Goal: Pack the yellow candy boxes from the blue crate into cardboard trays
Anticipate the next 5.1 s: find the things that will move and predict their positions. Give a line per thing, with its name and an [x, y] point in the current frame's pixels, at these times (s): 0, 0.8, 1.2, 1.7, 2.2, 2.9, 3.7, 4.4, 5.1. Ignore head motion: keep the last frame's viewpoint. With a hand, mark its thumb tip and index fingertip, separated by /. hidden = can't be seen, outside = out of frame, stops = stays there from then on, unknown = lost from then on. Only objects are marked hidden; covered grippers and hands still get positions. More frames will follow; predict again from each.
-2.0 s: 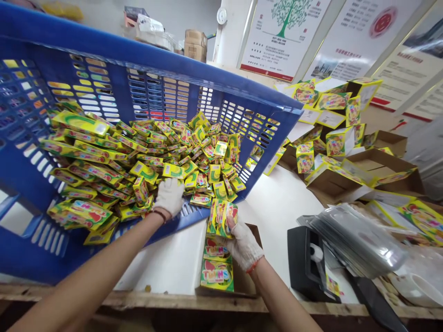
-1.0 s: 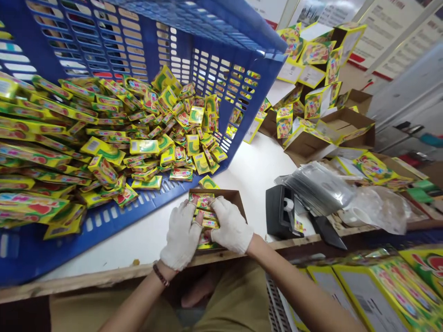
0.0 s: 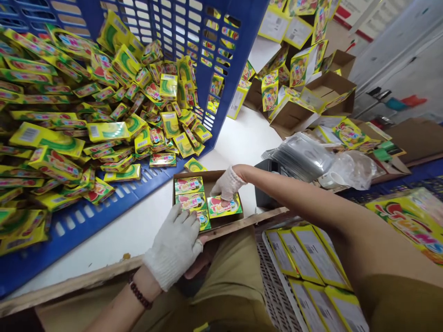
stack of yellow candy boxes: [224, 205] [221, 216] [215, 219] [216, 220] [216, 221] [223, 216] stops
stack of yellow candy boxes: hidden hidden hidden hidden hidden [144, 164] [171, 174] [181, 195] [192, 211]
left hand: [203, 234]/[200, 226] [200, 230]/[200, 227] [198, 231]/[200, 228] [199, 231]/[200, 227] [199, 224]/[198, 224] [137, 175]/[140, 169] unknown
right hand: [227, 212]/[217, 208] [228, 217]/[215, 213] [215, 221]/[211, 211] [207, 221]/[210, 210] [219, 224]/[211, 216] [191, 172]/[191, 177] [183, 172]/[179, 168] [189, 203]/[184, 192] [205, 221]/[195, 201]

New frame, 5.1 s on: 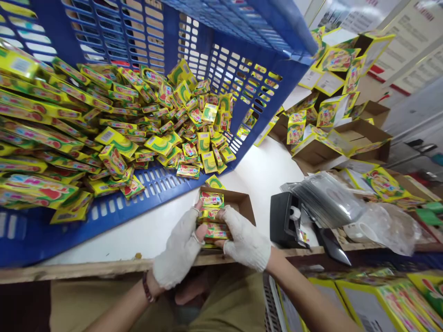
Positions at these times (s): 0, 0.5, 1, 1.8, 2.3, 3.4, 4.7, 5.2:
stack of yellow candy boxes: [214, 226] [218, 224] [240, 212] [235, 218] [231, 221] [240, 219] stops
yellow candy box: [188, 171] [188, 171] [188, 171] [188, 171] [191, 171] [230, 200] hidden hidden
left hand: [203, 224]/[202, 201] [208, 230]/[207, 205] [220, 232]/[223, 222] [225, 240]/[219, 227] [191, 178]/[191, 171] [219, 218]/[216, 220] [249, 223]/[252, 210] [236, 223]/[235, 218]
right hand: [221, 240]/[216, 217] [214, 239]/[212, 208] [233, 217]/[227, 204] [231, 221]/[224, 213] [224, 222]/[217, 212] [239, 193]/[237, 191] [246, 199]/[239, 190] [240, 204]/[238, 203]

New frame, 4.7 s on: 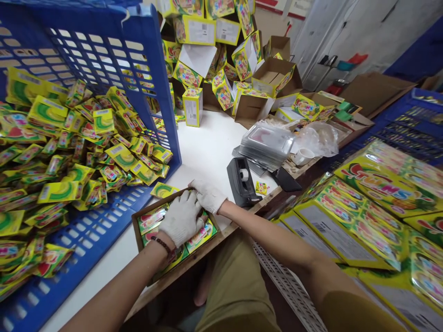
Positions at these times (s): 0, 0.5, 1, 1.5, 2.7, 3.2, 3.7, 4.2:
left hand: [204, 214]/[203, 200] [191, 223]/[191, 217] [191, 229]/[190, 221] [192, 226]/[192, 221] [187, 230]/[186, 222] [185, 231]/[186, 223] [185, 232]/[186, 224] [186, 232]/[185, 227]
right hand: [195, 193]/[185, 188] [188, 202]/[189, 201] [190, 214]/[190, 214] unknown

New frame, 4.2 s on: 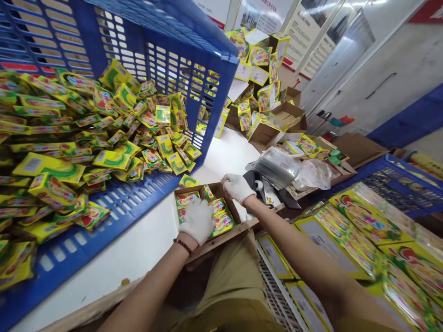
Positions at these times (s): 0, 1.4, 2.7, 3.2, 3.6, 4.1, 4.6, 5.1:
yellow candy box: [208, 194] [219, 185] [207, 196] [210, 195] hidden hidden hidden hidden
yellow candy box: [190, 182] [190, 182] [190, 182] [190, 182] [190, 182] [184, 181] [204, 183] [205, 195]
left hand: [213, 218]/[210, 214] [226, 215]/[223, 204] [224, 213]/[224, 207] [226, 209]/[223, 209] [224, 201]/[216, 205] [222, 204]/[217, 205] [203, 177]/[199, 176] [200, 200]/[198, 207]
right hand: [220, 184]/[218, 187] [225, 181]/[224, 178] [214, 196]/[212, 196] [223, 189]/[219, 189] [225, 194]/[221, 197] [188, 185]/[188, 182] [211, 179]/[209, 179] [208, 187]/[206, 188]

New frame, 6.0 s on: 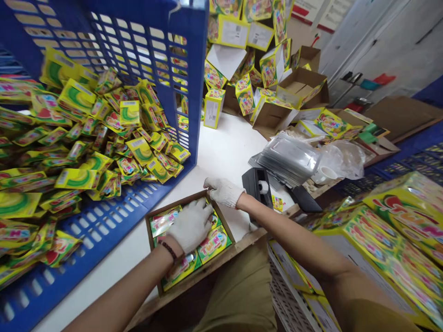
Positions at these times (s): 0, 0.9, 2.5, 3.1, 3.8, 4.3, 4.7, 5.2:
yellow candy box: hidden [177, 187] hidden hidden hidden hidden [197, 212] [197, 212]
pair of yellow candy boxes: hidden hidden hidden [108, 189] [155, 220] [161, 224] [186, 261] [184, 265]
left hand: [210, 217]/[210, 216] [172, 194]/[167, 190] [197, 216]/[195, 215] [79, 188]/[84, 183] [25, 241]/[26, 226] [127, 243]/[132, 225] [152, 272]/[154, 251] [75, 258]/[70, 252]
right hand: [202, 187]/[203, 184] [203, 195]/[193, 178] [206, 193]/[195, 189] [152, 202]/[150, 186] [150, 224]/[148, 216] [160, 218]/[159, 210] [176, 248]/[180, 256] [171, 256]/[170, 271]

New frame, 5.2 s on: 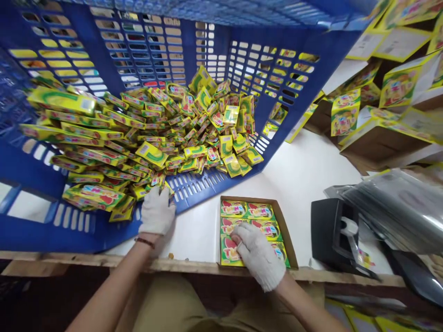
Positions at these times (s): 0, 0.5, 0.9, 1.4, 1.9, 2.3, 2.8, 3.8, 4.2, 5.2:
small stack of yellow candy boxes: hidden hidden hidden [211, 202] [227, 209] [220, 193] [240, 224] stops
yellow candy boxes: hidden hidden hidden hidden hidden hidden hidden [192, 171] [209, 198] [226, 196]
left hand: [174, 199]/[172, 194] [177, 190]/[164, 188] [168, 191]/[162, 190] [190, 214]/[199, 204] [178, 189]/[175, 184] [208, 187]/[211, 190] [220, 202]/[218, 193] [191, 178]/[189, 176] [210, 192]/[212, 191] [215, 188]/[211, 185]
right hand: [235, 234]/[231, 245] [231, 223]/[226, 225] [228, 220]/[222, 221] [216, 200]/[219, 189] [229, 205]/[230, 185] [219, 187]/[220, 176] [229, 213]/[231, 215] [228, 197]/[226, 193] [222, 197]/[221, 189] [244, 198]/[234, 197]

